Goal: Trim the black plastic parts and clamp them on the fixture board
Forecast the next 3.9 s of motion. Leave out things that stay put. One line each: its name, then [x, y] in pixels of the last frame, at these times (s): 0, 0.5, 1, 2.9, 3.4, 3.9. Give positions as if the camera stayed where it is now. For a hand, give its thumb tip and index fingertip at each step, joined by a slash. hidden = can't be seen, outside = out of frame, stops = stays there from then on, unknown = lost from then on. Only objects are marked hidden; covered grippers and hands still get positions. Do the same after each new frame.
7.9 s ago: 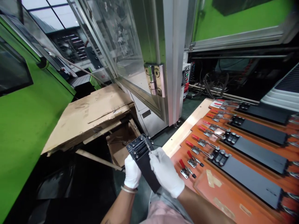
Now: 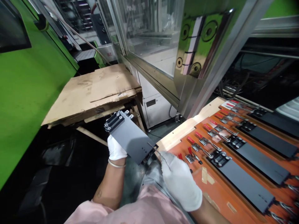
thin metal trimming tool: [158, 152] [160, 153] [150, 157] [154, 167] [154, 173] [149, 169]
right hand: [164, 160]/[158, 153] [165, 159]/[159, 151] [160, 168]/[154, 159] [167, 172]/[158, 174] [163, 175]/[157, 179] [157, 173]/[150, 174]

